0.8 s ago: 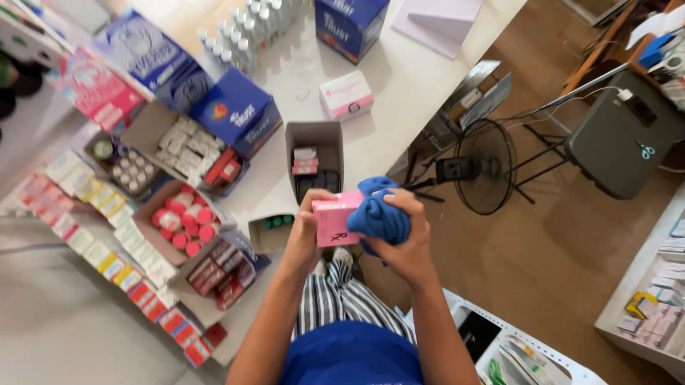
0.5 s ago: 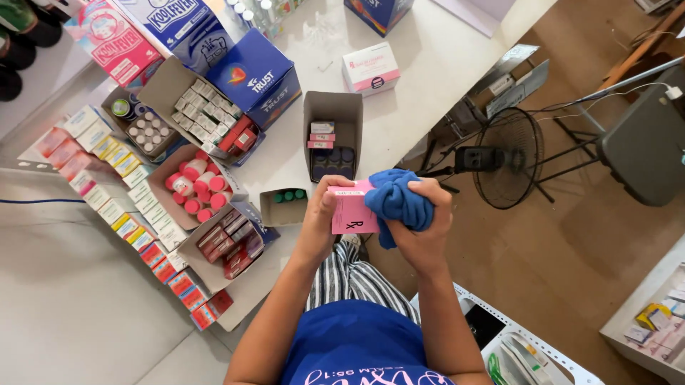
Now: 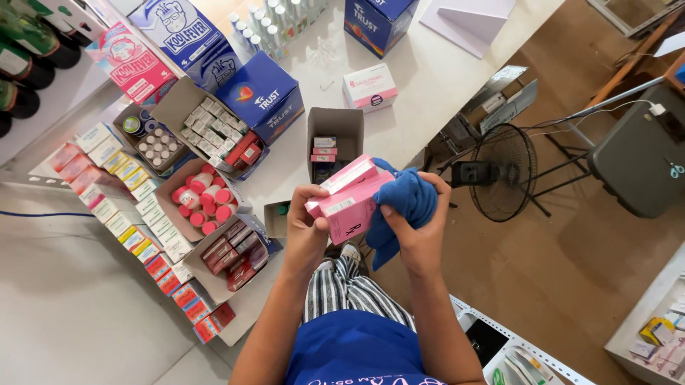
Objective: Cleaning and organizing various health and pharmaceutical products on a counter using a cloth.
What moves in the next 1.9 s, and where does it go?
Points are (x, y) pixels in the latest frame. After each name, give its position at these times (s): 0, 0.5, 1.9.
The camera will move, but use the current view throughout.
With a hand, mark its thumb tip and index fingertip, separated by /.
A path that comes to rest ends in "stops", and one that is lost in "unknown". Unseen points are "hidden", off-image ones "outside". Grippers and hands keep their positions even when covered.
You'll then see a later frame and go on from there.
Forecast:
stack of pink medicine boxes: (351, 200) (334, 204) (356, 208)
blue cloth: (402, 206) (389, 212) (361, 273)
left hand: (317, 223)/(324, 193) (331, 240)/(308, 205) (354, 239)/(323, 201)
right hand: (384, 206)/(420, 177) (367, 215)/(408, 177) (363, 274)/(371, 258)

